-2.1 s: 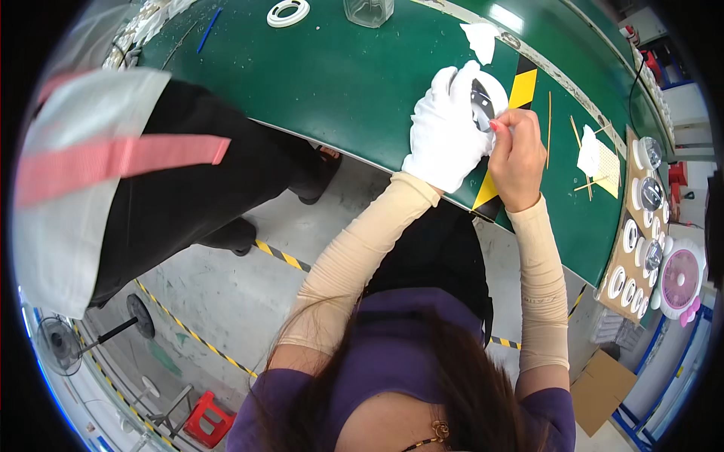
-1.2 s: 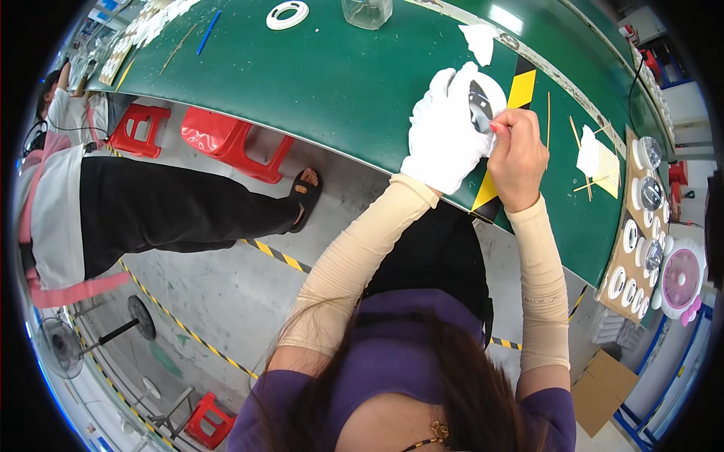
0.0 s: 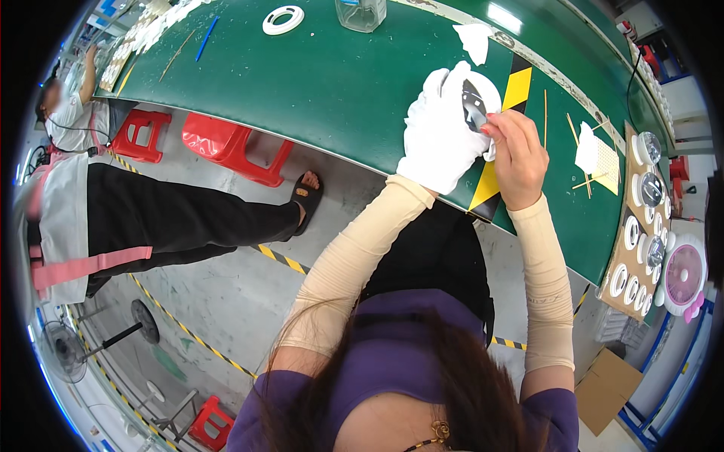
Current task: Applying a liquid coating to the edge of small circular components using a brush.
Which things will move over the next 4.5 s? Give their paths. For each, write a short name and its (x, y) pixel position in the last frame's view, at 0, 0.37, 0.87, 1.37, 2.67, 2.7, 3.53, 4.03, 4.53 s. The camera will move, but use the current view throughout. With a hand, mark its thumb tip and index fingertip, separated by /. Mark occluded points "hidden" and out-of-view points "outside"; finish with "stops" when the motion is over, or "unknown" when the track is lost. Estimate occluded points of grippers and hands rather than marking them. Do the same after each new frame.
clear glass dome with white base: (477, 104) (476, 103) (474, 105) (472, 106) (476, 116) stops
crumpled white tissue: hidden hidden hidden (508, 128) (510, 96) stops
right hand: (485, 126)/(493, 114) (485, 125)/(494, 120) (482, 120)/(494, 118) (516, 102)/(514, 93) (490, 121)/(496, 113) (490, 121)/(497, 113) (489, 125)/(498, 120) (489, 127)/(498, 123) (492, 127)/(496, 116)

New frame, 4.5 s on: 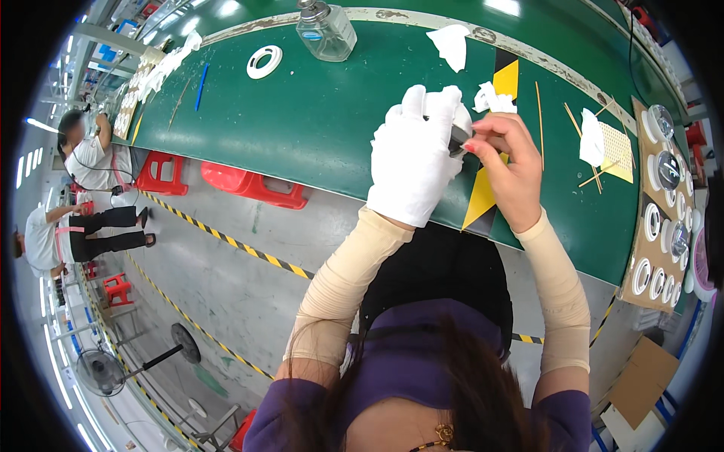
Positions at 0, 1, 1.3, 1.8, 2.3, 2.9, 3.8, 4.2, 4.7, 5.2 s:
clear glass dome with white base: (459, 133) (456, 133) (454, 133) (452, 130) (448, 127) (439, 119) (445, 121) (448, 123) (449, 124) (443, 109)
right hand: (476, 139)/(478, 126) (474, 131)/(475, 130) (477, 130)/(472, 132) (486, 134)/(483, 128) (475, 134)/(473, 131) (467, 135)/(461, 110) (460, 136)/(464, 110) (451, 144)/(450, 118) (454, 140)/(457, 120) (530, 119)/(537, 105)

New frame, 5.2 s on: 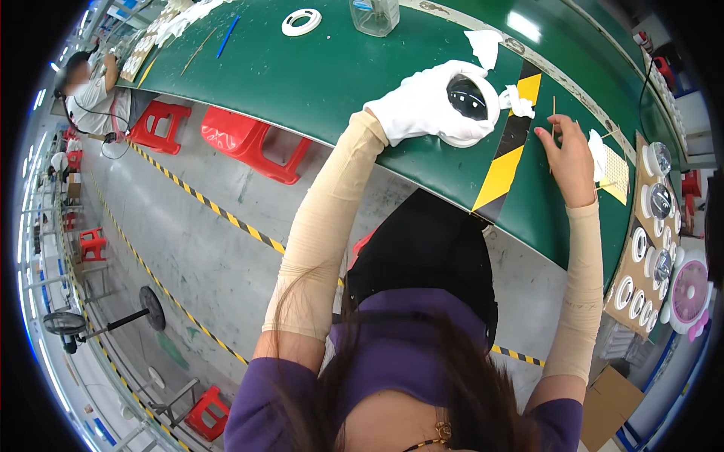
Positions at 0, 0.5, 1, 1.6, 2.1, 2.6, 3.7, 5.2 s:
clear glass dome with white base: (471, 101) (469, 106) (468, 105) (472, 109) (474, 114) (478, 118) (472, 120) (470, 117)
thin wooden stick: (554, 131) (553, 135) (539, 152) (529, 163) (551, 146) (529, 158) (546, 124) (546, 124)
blue-handled fine brush: (227, 37) (227, 37) (227, 37) (227, 37) (227, 37) (227, 37) (236, 36) (529, 159)
left hand: (481, 134)/(482, 78) (484, 146)/(473, 73) (479, 134)/(468, 74) (487, 142)/(476, 78) (490, 144)/(472, 74) (500, 145)/(469, 79) (232, 46)/(227, 54) (487, 146)/(451, 57)
right hand: (545, 129)/(553, 118) (557, 135)/(554, 120) (544, 152)/(531, 132) (512, 151)/(514, 133) (544, 150)/(546, 126) (523, 159)/(505, 131) (547, 166)/(547, 152) (518, 145)/(513, 130)

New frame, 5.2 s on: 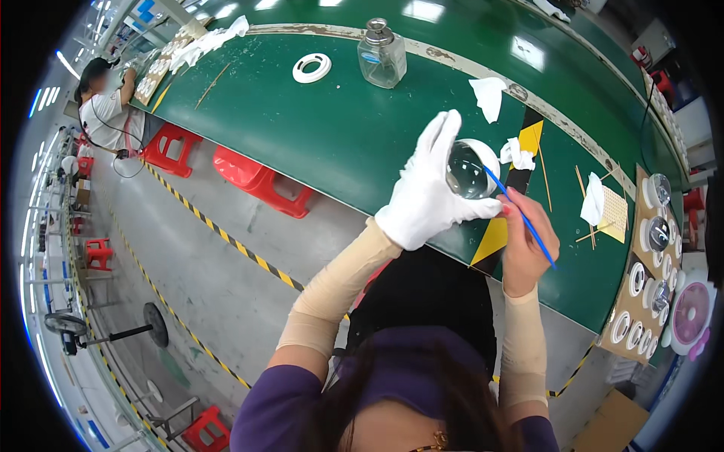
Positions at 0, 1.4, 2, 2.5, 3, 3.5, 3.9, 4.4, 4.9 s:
clear glass dome with white base: (472, 169) (484, 180) (484, 181) (484, 183) (486, 182) (482, 177) (484, 182) (479, 175) (476, 166)
blue-handled fine brush: (524, 218) (507, 215) (508, 218) (508, 222) (512, 226) (510, 216) (512, 218) (510, 222) (509, 233)
left hand: (485, 203)/(454, 117) (489, 200)/(474, 131) (489, 198)/(473, 134) (491, 204)/(475, 136) (487, 199)/(477, 136) (490, 198)/(473, 135) (489, 200)/(481, 140) (489, 193)/(481, 138) (489, 197)/(474, 137)
right hand: (514, 203)/(510, 188) (495, 198)/(495, 180) (497, 195)/(494, 181) (497, 200)/(496, 190) (499, 200)/(499, 190) (495, 191)/(496, 183) (497, 196)/(498, 188) (492, 189)/(496, 184) (492, 195)/(497, 190)

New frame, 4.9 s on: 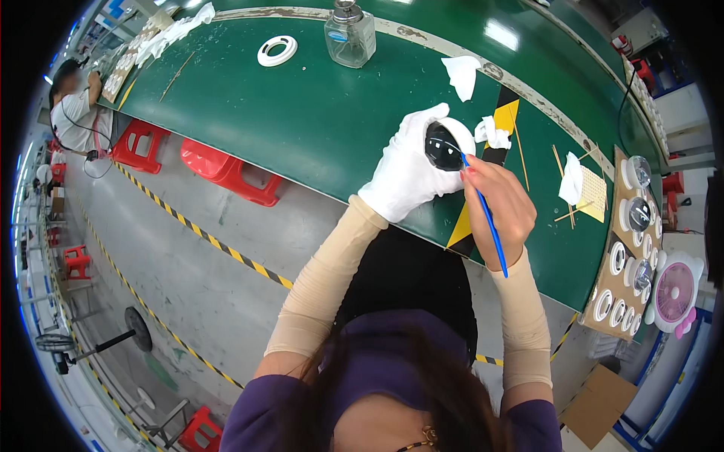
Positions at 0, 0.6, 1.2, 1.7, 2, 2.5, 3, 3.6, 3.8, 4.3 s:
blue-handled fine brush: (488, 215) (492, 216) (489, 217) (485, 209) (484, 207) (490, 210) (493, 217) (494, 214) (492, 209) (494, 197)
right hand: (466, 175)/(472, 169) (467, 175)/(472, 171) (465, 178)/(471, 175) (462, 173)/(470, 167) (461, 172)/(468, 165) (465, 170)/(470, 166) (469, 177)/(473, 172) (469, 167)/(472, 163) (469, 169)/(471, 164) (469, 160)/(473, 154)

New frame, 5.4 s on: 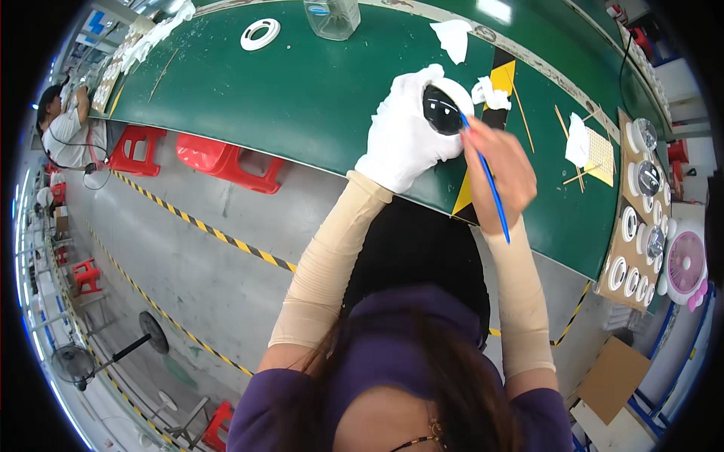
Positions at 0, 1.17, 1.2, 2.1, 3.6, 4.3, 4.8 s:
blue-handled fine brush: (491, 179) (489, 181) (489, 171) (500, 159) (521, 152) (523, 150) (515, 138)
left hand: (462, 136)/(435, 70) (458, 143)/(458, 79) (459, 143)/(460, 80) (465, 145)/(446, 77) stops
right hand: (467, 140)/(474, 135) (463, 139)/(470, 137) (464, 131)/(471, 127) (467, 121)/(472, 115) (485, 121)/(485, 109) (483, 119)/(483, 108) (478, 118)/(479, 107)

